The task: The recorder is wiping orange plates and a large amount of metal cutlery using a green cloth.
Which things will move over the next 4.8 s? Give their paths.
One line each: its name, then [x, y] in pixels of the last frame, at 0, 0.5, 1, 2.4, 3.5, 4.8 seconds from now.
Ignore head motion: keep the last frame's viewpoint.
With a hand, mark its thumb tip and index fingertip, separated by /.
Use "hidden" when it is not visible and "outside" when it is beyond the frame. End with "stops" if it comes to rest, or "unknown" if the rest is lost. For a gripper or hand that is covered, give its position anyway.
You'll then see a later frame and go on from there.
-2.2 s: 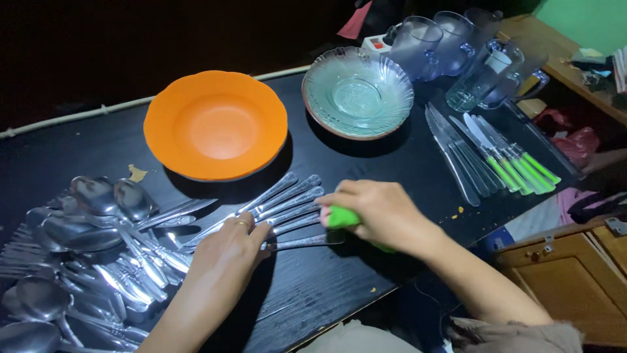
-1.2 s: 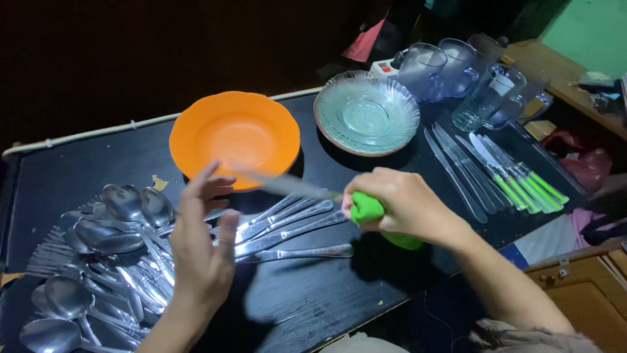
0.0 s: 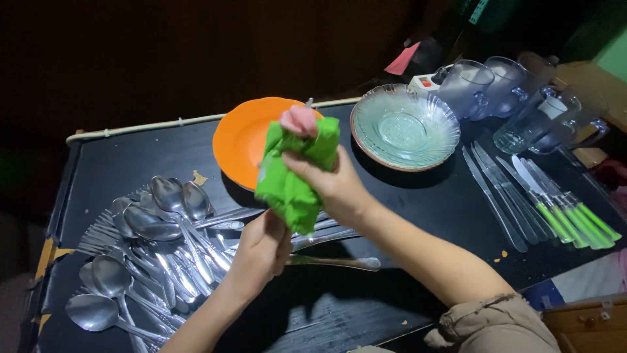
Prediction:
green cloth: [294, 175] [351, 111] [307, 204] [325, 183] [336, 238] [484, 197]
steel table knife: [284, 191] [291, 189] [311, 141] [196, 165] [295, 190] [486, 166]
left hand: [282, 214]/[293, 229] [278, 204]/[285, 236] [263, 190]/[277, 199] [221, 181]/[248, 191] [267, 205]/[278, 195] [319, 255]/[313, 247]
right hand: [289, 163]/[280, 144] [364, 84]/[339, 75] [297, 182]/[308, 183] [316, 152]/[307, 153] [307, 195]/[301, 186] [454, 180]/[473, 172]

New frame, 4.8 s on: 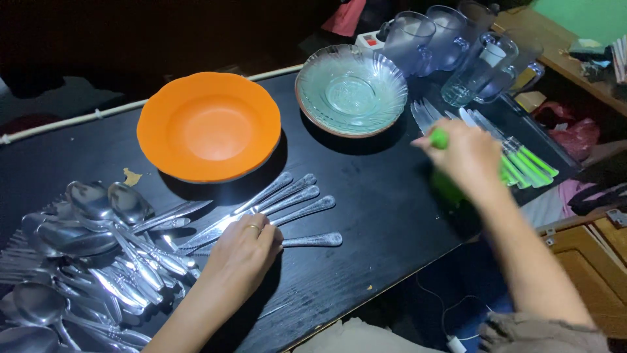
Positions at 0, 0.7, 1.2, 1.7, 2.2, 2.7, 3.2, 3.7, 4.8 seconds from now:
green cloth: [442, 162] [374, 252] [305, 249] [172, 187] [197, 179] [202, 180] [244, 99] [235, 236] [251, 188]
steel table knife: [439, 132] [447, 155] stops
steel table knife: [279, 244] [287, 250] [219, 190] [184, 196] [210, 160] [209, 164] [172, 169] [123, 180] [77, 202]
left hand: [281, 249]/[272, 241] [276, 240]/[261, 235] [239, 205]/[264, 198] [211, 226]/[208, 206] [222, 223]/[227, 214] [215, 223]/[221, 217] [181, 192]/[205, 207] [139, 175]/[147, 143] [41, 172]/[83, 155]
right hand: [412, 148]/[429, 138] [359, 268]/[343, 243] [261, 233]/[260, 217] [167, 199]/[177, 126] [196, 158]/[184, 126] [201, 156]/[186, 125] [255, 81]/[232, 93] [195, 213]/[176, 210] [254, 197]/[227, 180]

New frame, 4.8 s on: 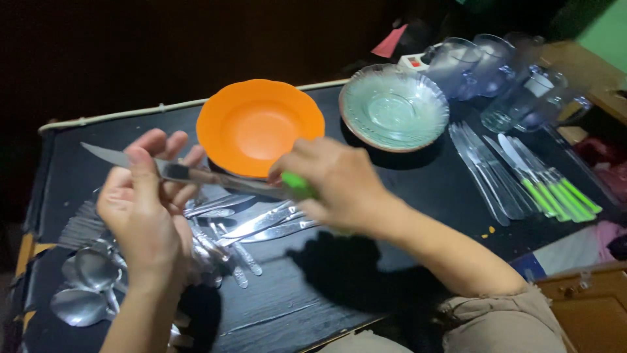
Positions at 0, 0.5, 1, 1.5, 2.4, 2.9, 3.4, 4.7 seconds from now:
green cloth: [299, 186] [482, 220] [518, 213] [359, 223] [356, 221] [283, 133] [271, 153] [272, 239]
steel table knife: [186, 174] [459, 137] [481, 169] [486, 172] stops
steel table knife: [289, 227] [289, 227] [289, 227] [289, 227] [313, 145] [250, 154] [268, 145] [180, 167]
left hand: [131, 151]/[160, 142] [296, 230]/[292, 204] [276, 244]/[272, 222] [279, 239]/[274, 221] [285, 207]/[292, 193] [225, 182]/[262, 191] [254, 195]/[250, 224] [150, 145]/[177, 145]
right hand: [300, 195]/[280, 176] [454, 183]/[464, 178] [489, 189]/[505, 183] [357, 230]/[340, 210] [313, 196]/[318, 188] [296, 77]/[275, 75] [280, 109]/[255, 106] [227, 201]/[224, 213]

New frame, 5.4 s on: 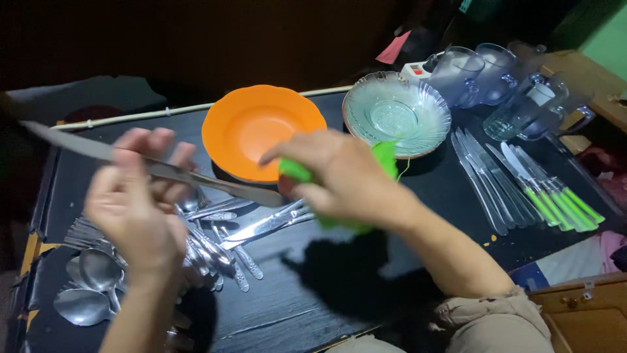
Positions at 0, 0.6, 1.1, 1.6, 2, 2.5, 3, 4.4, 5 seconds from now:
green cloth: [338, 191] [520, 228] [520, 220] [373, 201] [360, 202] [335, 208] [302, 131] [266, 189] [289, 248]
steel table knife: [162, 169] [483, 147] [483, 177] stops
steel table knife: [305, 216] [305, 216] [305, 216] [305, 216] [286, 220] [312, 129] [262, 166] [273, 137] [181, 180]
left hand: [123, 152]/[147, 136] [281, 207]/[291, 187] [255, 197]/[270, 184] [249, 190]/[263, 177] [249, 189]/[262, 174] [256, 190]/[266, 176] [254, 194]/[265, 194] [269, 215]/[257, 200] [149, 152]/[173, 138]
right hand: [281, 184]/[269, 164] [493, 193]/[498, 185] [496, 195]/[511, 191] [332, 215]/[328, 198] [327, 223]/[326, 204] [295, 182]/[299, 178] [313, 89]/[280, 97] [260, 159]/[248, 150] [243, 219]/[245, 216]

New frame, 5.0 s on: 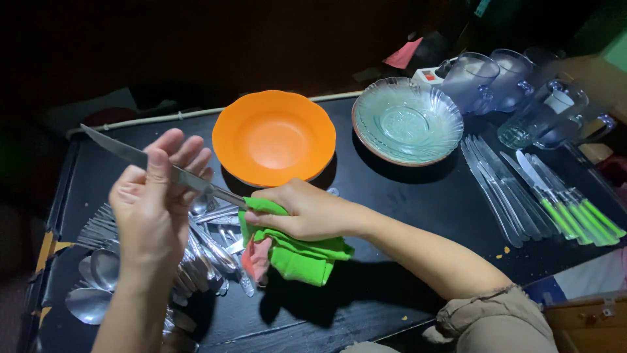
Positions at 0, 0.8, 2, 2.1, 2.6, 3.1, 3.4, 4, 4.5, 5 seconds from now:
green cloth: [294, 250] [332, 243] [401, 226] [382, 208] [354, 208] [318, 221] [327, 168] [322, 140] [263, 187] [298, 145]
steel table knife: [191, 180] [270, 205] [500, 190] stops
steel table knife: [283, 220] [283, 220] [283, 220] [283, 220] [294, 234] [274, 151] [264, 157] [297, 186] [281, 155] [293, 168]
left hand: [161, 153]/[184, 140] [229, 188]/[242, 173] [251, 189]/[266, 180] [253, 190]/[267, 181] [231, 178]/[246, 170] [277, 204]/[290, 184] [264, 191]/[279, 205] [288, 208]/[292, 227] [283, 224]/[285, 218] [282, 207]/[286, 227]
right hand: [249, 221]/[251, 217] [305, 235]/[298, 219] [381, 218]/[369, 192] [336, 228]/[319, 203] [332, 230]/[322, 216] [282, 190]/[283, 176] [300, 129]/[296, 122] [334, 90]/[316, 87] [272, 176]/[267, 165] [299, 138]/[286, 119]

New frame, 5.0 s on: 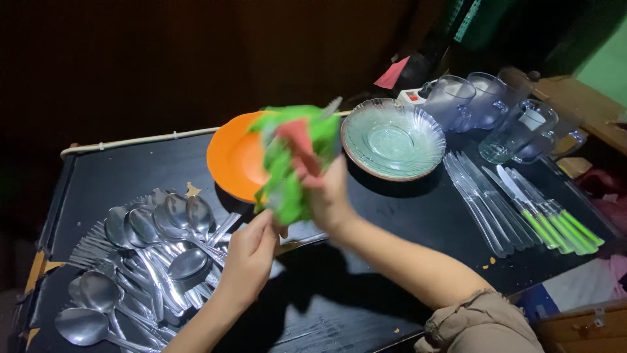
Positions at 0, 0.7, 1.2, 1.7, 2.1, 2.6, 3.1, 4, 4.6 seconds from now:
green cloth: [294, 160] [255, 196] [269, 256] [290, 238] [315, 246] [523, 241] [522, 231] [370, 214] [328, 229]
steel table knife: [289, 181] [266, 162] [213, 196] [158, 184] [258, 215] [482, 181] [479, 202] [478, 196] [478, 196]
steel table knife: [294, 244] [294, 244] [294, 244] [294, 244] [294, 244] [294, 244] [294, 244] [297, 242] [294, 170]
left hand: [278, 219]/[281, 239] [262, 242]/[254, 217] [188, 176]/[211, 174] [92, 165]/[124, 156] [216, 193]/[232, 183] [289, 249]/[287, 224] [284, 248]/[279, 241] [291, 252]/[283, 239] [305, 234]/[305, 230]
right hand: [294, 154]/[282, 136] [258, 199]/[252, 177] [252, 242]/[245, 230] [280, 226]/[263, 218] [282, 258]/[298, 241] [480, 209]/[494, 205] [479, 217]/[493, 213] [333, 237]/[331, 225] [292, 212]/[296, 204]

